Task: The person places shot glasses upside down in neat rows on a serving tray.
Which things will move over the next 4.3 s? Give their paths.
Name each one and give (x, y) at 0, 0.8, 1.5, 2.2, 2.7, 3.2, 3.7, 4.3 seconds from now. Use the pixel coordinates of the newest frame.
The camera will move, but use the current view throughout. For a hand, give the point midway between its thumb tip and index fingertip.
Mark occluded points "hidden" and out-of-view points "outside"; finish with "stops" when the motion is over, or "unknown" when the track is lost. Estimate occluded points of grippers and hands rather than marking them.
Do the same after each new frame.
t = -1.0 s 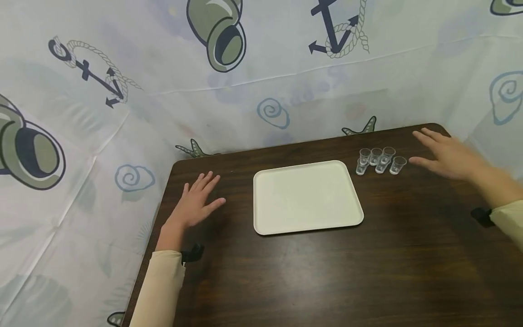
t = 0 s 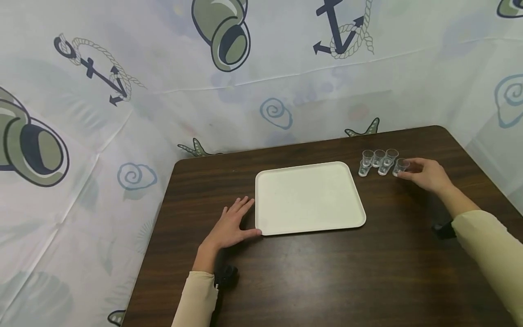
clear shot glass: (400, 167) (400, 167) (410, 150) (365, 151) (343, 165) hidden hidden hidden
right hand: (394, 167) (393, 168) (401, 151) (358, 152) (339, 162) (335, 171) (334, 172) (330, 172)

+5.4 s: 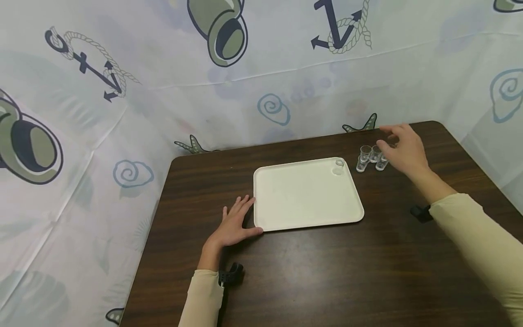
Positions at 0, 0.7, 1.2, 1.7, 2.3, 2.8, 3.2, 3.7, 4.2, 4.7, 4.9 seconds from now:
clear shot glass: (382, 163) (382, 163) (383, 162) (383, 162) (396, 161) (412, 145) (399, 138) (366, 154) (345, 175) hidden hidden
right hand: (372, 136) (385, 161) (376, 162) (375, 162) (390, 159) (403, 144) (391, 138) (359, 154) (343, 174) (338, 181) (337, 181)

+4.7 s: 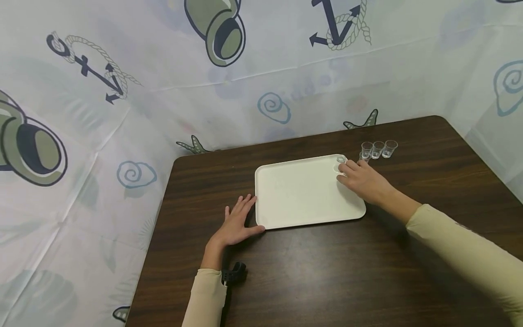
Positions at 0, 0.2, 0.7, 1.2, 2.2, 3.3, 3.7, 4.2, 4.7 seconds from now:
right hand: (339, 179) (338, 178) (336, 181) (333, 178) (392, 142) (381, 146) (382, 147) (386, 149) (388, 141)

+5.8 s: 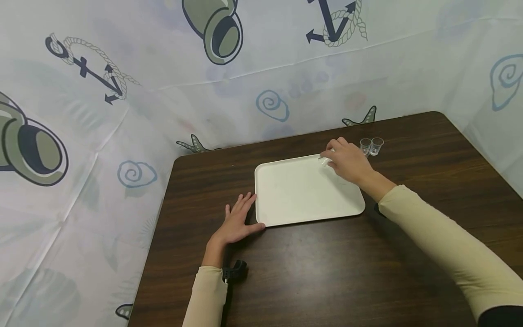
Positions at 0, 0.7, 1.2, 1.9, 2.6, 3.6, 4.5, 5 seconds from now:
clear shot glass: (376, 146) (376, 146) (376, 146) (376, 146) (376, 146) (375, 146) (379, 146) (392, 138)
right hand: (317, 161) (317, 168) (310, 165) (326, 142) (378, 129) (369, 144) (373, 144) (387, 137)

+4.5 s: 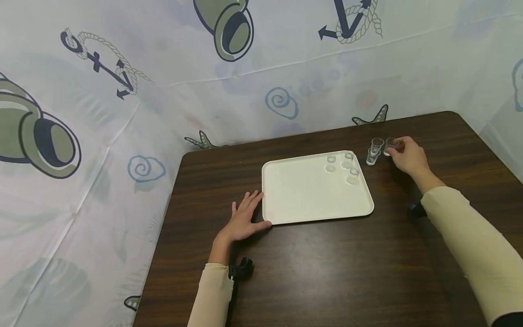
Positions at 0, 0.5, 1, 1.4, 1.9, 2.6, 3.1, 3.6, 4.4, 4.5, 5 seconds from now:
clear shot glass: (391, 146) (405, 139) (402, 129) (381, 126) (348, 153) hidden hidden hidden hidden (337, 177) (337, 177)
right hand: (384, 144) (399, 137) (395, 126) (372, 125) (338, 154) (331, 173) (333, 176) (331, 176) (324, 165) (327, 158) (355, 134)

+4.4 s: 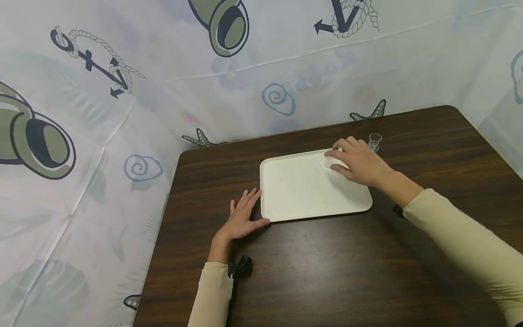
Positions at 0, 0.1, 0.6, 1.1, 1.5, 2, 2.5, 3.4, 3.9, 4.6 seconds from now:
clear shot glass: (370, 153) (370, 153) (370, 153) (370, 153) (371, 152) (371, 152) (373, 150) (351, 137) (322, 153) hidden
right hand: (321, 162) (325, 155) (353, 130) (367, 136) (364, 151) (363, 151) (365, 150) (343, 137) (313, 153) (310, 166)

